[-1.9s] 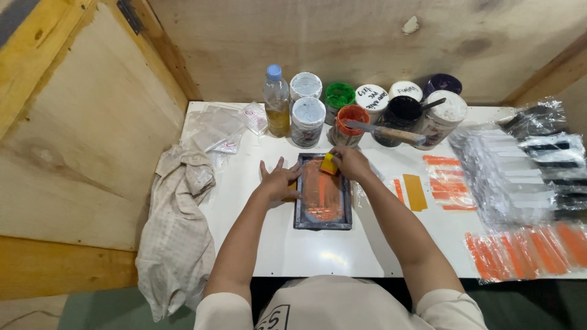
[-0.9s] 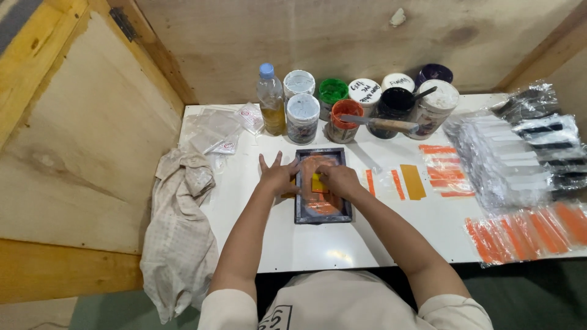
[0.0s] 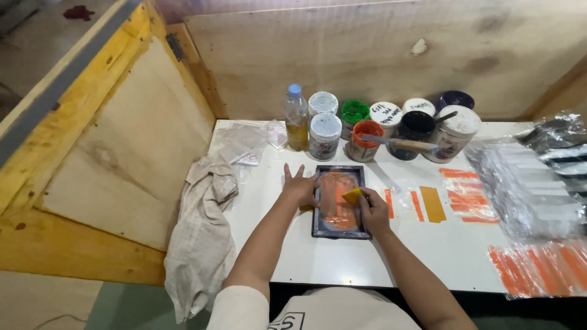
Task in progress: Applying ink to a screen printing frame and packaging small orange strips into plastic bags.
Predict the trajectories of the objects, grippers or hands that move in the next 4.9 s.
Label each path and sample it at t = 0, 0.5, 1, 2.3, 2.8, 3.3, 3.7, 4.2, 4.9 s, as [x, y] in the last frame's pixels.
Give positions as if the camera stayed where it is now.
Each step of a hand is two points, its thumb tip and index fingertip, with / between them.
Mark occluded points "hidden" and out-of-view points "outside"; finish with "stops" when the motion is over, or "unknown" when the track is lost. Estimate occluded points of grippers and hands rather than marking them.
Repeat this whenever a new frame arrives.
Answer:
yellow squeegee: [352, 195] [346, 197] [344, 196] [343, 196] [345, 196] [346, 197] [347, 197] [348, 197] [343, 179]
right hand: [362, 195]/[360, 188] [353, 197]/[351, 189] [352, 196]/[350, 189] [351, 195]/[349, 188] [352, 196]/[351, 189] [354, 197]/[353, 191] [356, 197]/[354, 188] [355, 197]/[353, 187] [346, 172]/[344, 170]

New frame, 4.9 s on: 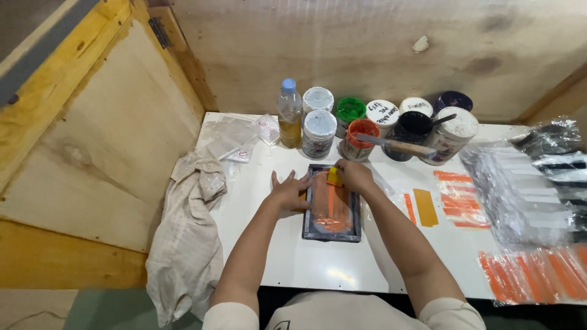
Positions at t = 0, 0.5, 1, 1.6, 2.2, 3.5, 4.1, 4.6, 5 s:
yellow squeegee: [335, 177] [333, 177] [333, 177] [334, 179] [330, 199] [334, 179] [329, 205] [339, 178] [335, 177]
left hand: [317, 207]/[313, 180] [314, 206]/[313, 175] [315, 206]/[313, 180] [313, 218]/[314, 182] [313, 218]/[314, 179] [314, 216]/[313, 172] [314, 215]/[313, 173] [317, 215]/[314, 176] [311, 231]/[311, 189]
right hand: [338, 171]/[336, 167] [339, 170]/[336, 168] [336, 175]/[333, 169] [337, 177]/[333, 169] [331, 197]/[328, 190] [337, 176]/[333, 169] [333, 202]/[326, 195] [345, 174]/[342, 166] [341, 171]/[337, 166]

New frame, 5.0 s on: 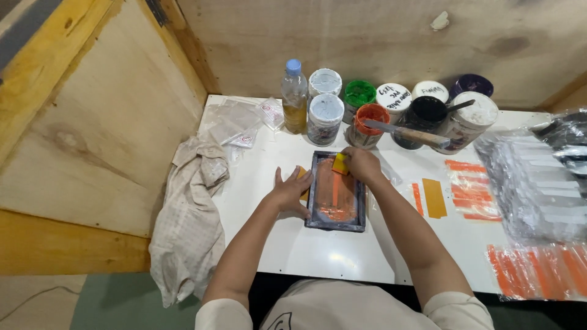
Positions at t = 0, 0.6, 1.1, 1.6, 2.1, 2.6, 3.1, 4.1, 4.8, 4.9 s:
yellow squeegee: [340, 164] [338, 171] [335, 183] [334, 198] [338, 165] [328, 177] [327, 193] [338, 174] [334, 200] [338, 183]
right hand: [346, 158]/[342, 153] [343, 167]/[337, 160] [339, 178]/[334, 172] [337, 195]/[332, 188] [343, 162]/[341, 154] [333, 173]/[328, 166] [331, 190]/[325, 181] [343, 170]/[339, 163] [337, 196]/[331, 188] [344, 180]/[341, 169]

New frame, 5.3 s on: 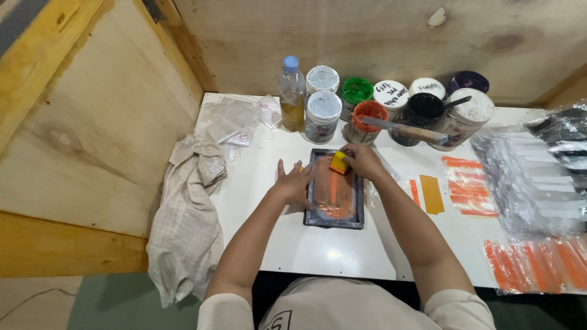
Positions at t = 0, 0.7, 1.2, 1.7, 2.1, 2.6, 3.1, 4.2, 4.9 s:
yellow squeegee: [339, 163] [333, 185] [343, 164] [338, 167] [332, 190] [340, 202] [338, 218] stops
left hand: [314, 211]/[317, 170] [312, 210]/[315, 173] [316, 198]/[315, 167] [314, 202]/[318, 165] [315, 202]/[318, 165] [317, 199]/[319, 165] [313, 183]/[309, 166] [319, 179]/[310, 170] [317, 178]/[310, 170]
right hand: [343, 158]/[340, 151] [336, 179]/[331, 174] [349, 160]/[345, 151] [341, 161]/[337, 155] [335, 185]/[330, 179] [346, 201]/[342, 194] [344, 221]/[343, 221] [387, 189]/[377, 190] [386, 191]/[377, 193]

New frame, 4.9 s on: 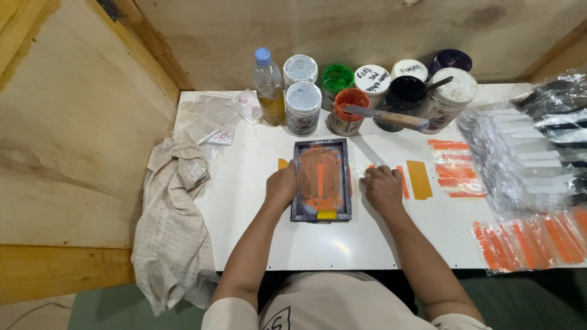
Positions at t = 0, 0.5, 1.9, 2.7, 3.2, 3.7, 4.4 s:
black screen printing frame: [321, 180] [321, 179] [318, 177] [261, 175] stops
left hand: [298, 174]/[292, 166] [297, 173]/[292, 166] [297, 172]/[292, 165] [237, 173]/[230, 165] [235, 172]/[229, 164] [254, 159]/[250, 157] [292, 161]/[292, 159]
right hand: [371, 180]/[363, 183] [371, 181]/[364, 184] [372, 182]/[363, 183] [372, 175]/[364, 174] [370, 175]/[363, 173] [425, 165]/[424, 159] [388, 169]/[386, 167]

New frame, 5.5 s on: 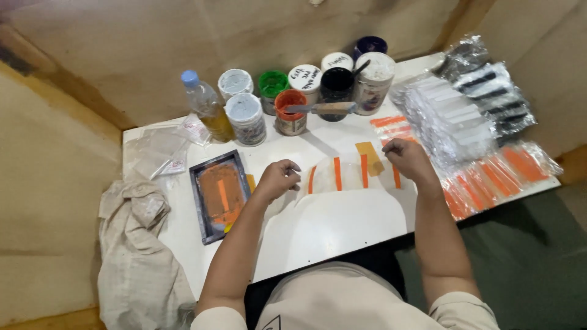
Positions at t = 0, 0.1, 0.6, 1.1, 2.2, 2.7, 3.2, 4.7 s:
clear plastic strip with orange stripes: [353, 171] [376, 175] [483, 180] [484, 185] [480, 193] [480, 193] [480, 193] hidden
left hand: [298, 179]/[299, 171] [326, 184]/[327, 175] [431, 192]/[431, 184] [442, 196]/[443, 191] [362, 177]/[357, 168] [226, 170]/[222, 167] [188, 166]/[187, 159] [166, 149]/[169, 151]
right hand: [388, 157]/[384, 152] [413, 159]/[408, 155] [520, 152]/[504, 153] [502, 160]/[510, 153] [410, 142]/[406, 137] [290, 174]/[287, 175] [229, 148]/[226, 144] [179, 155]/[172, 154]

